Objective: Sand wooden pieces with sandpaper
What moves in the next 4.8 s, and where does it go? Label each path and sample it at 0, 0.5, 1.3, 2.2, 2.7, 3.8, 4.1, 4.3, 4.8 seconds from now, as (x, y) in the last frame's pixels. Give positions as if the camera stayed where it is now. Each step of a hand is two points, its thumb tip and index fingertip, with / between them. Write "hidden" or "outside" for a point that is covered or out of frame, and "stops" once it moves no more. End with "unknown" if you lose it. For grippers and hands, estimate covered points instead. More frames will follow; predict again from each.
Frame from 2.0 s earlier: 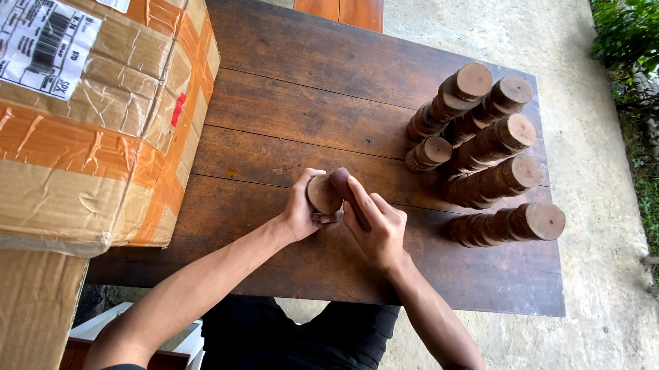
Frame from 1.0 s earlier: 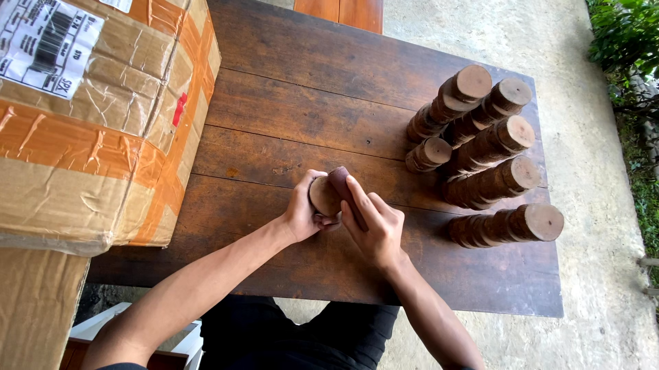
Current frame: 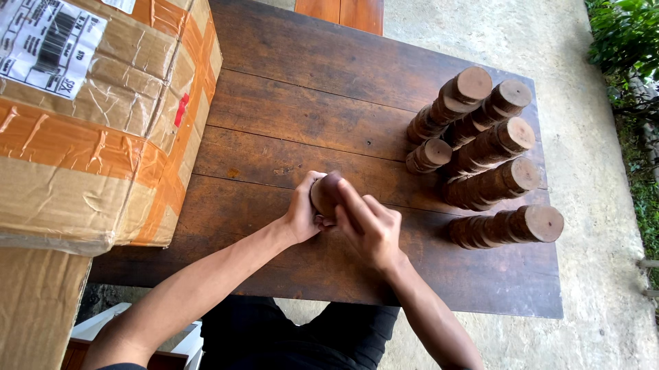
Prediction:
dark red sandpaper roll: (339, 195) (325, 204) (336, 193) (335, 193) (324, 204) (362, 192) (360, 173) (364, 176) (349, 175)
round wooden slices: (320, 197) (330, 192) (321, 197) (321, 197) (330, 192) (374, 158) (439, 145) (443, 147) (442, 154)
left hand: (325, 175)/(335, 198) (326, 173)/(336, 192) (325, 175)/(339, 197) (326, 176)/(337, 198) (324, 172)/(343, 194) (400, 181)/(383, 141) (466, 173)/(472, 134) (467, 175)/(461, 149) (445, 177)/(446, 153)
right hand: (341, 207)/(340, 184) (329, 220)/(324, 198) (337, 208)/(334, 185) (339, 205)/(335, 181) (330, 222)/(327, 199) (353, 190)/(361, 202) (358, 195)/(372, 204) (361, 200)/(367, 201) (347, 196)/(352, 188)

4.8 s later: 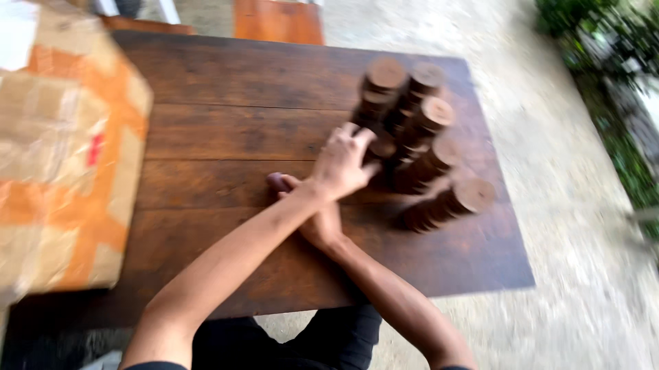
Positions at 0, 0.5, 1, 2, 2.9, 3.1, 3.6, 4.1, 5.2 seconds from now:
dark red sandpaper roll: (279, 183) (272, 199) (259, 201) (255, 199) (258, 201) (257, 199) (274, 197) (283, 185) (258, 203)
round wooden slices: hidden hidden hidden hidden outside outside (243, 55) (259, 209) (255, 211)
left hand: (376, 167)/(372, 144) (209, 325)/(206, 303) outside outside outside unknown
right hand: (279, 204)/(286, 195) (267, 204)/(270, 185) (257, 205)/(258, 188) (253, 203)/(255, 186) (256, 205)/(257, 186) (257, 207)/(256, 185) (272, 204)/(269, 181) (285, 193)/(282, 170) (263, 216)/(255, 192)

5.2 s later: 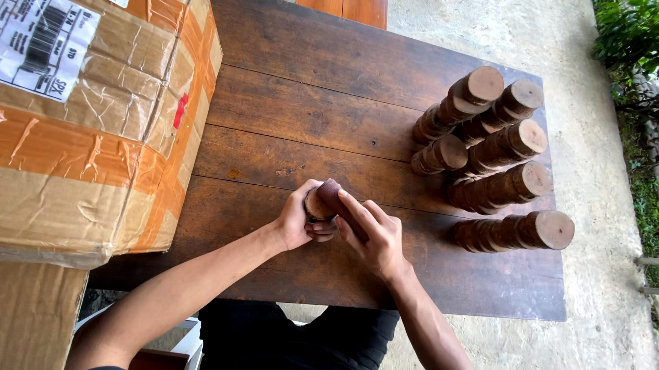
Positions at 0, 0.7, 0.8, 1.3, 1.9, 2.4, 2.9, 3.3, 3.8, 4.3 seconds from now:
dark red sandpaper roll: (339, 205) (324, 214) (334, 201) (334, 201) (315, 216) (318, 214) (324, 208) (316, 214) (328, 207) (332, 203)
right hand: (340, 218)/(338, 193) (334, 225)/(329, 203) (339, 216)/(334, 192) (339, 217)/(334, 192) (328, 231)/(321, 211) (329, 228)/(323, 209) (333, 223)/(326, 200) (329, 227)/(322, 206) (335, 221)/(331, 199) (340, 218)/(335, 196)

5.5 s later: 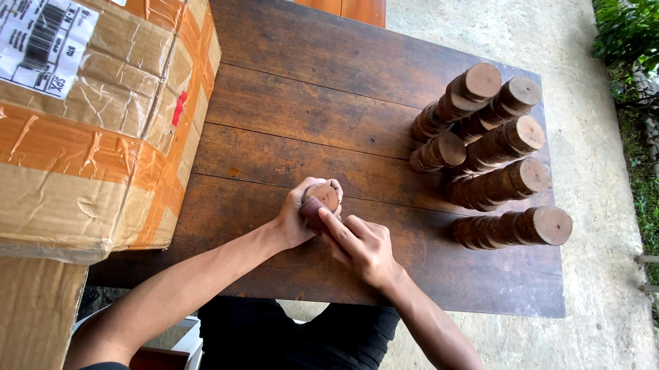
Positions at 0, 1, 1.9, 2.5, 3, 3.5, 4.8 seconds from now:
dark red sandpaper roll: (317, 218) (323, 217) (324, 215) (347, 202) stops
right hand: (330, 232)/(323, 210) (336, 229)/(329, 209) (338, 230)/(332, 210) (351, 218)/(347, 196) (350, 219)/(346, 197) (346, 223)/(342, 202) (348, 218)/(346, 196)

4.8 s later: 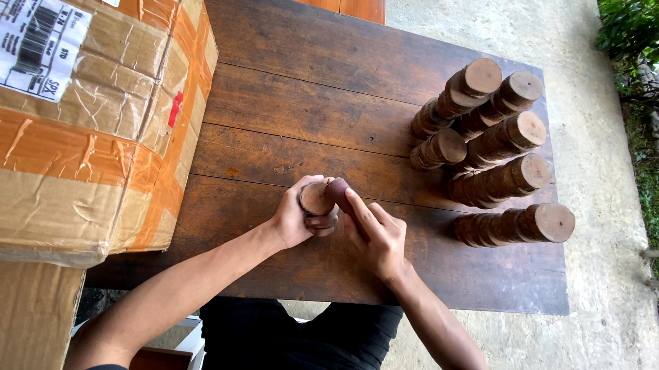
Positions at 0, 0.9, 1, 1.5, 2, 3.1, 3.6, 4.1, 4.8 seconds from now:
dark red sandpaper roll: (343, 201) (341, 197) (337, 201) (331, 205) (344, 199) (338, 200) (336, 199) (336, 199) (311, 215)
right hand: (347, 217)/(344, 195) (343, 215)/(342, 192) (339, 219)/(337, 196) (337, 221)/(335, 198) (348, 214)/(346, 192) (341, 213)/(338, 190) (340, 213)/(337, 190) (340, 214)/(337, 191) (324, 229)/(318, 208)

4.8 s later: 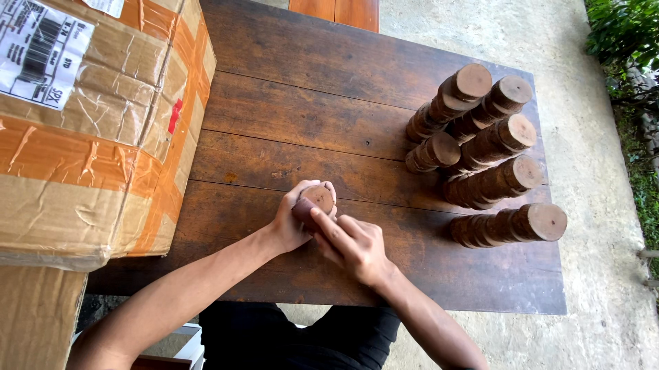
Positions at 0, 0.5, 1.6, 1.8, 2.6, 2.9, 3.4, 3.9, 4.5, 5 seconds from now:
dark red sandpaper roll: (310, 218) (317, 208) (322, 199) (309, 210) (304, 215) (320, 202) (317, 205) (313, 208) (310, 216) (314, 211)
right hand: (322, 231)/(316, 211) (325, 226)/(320, 203) (326, 217)/(322, 194) (320, 222)/(314, 202) (313, 230)/(307, 209) (326, 218)/(322, 196) (327, 220)/(322, 197) (325, 223)/(319, 202) stops

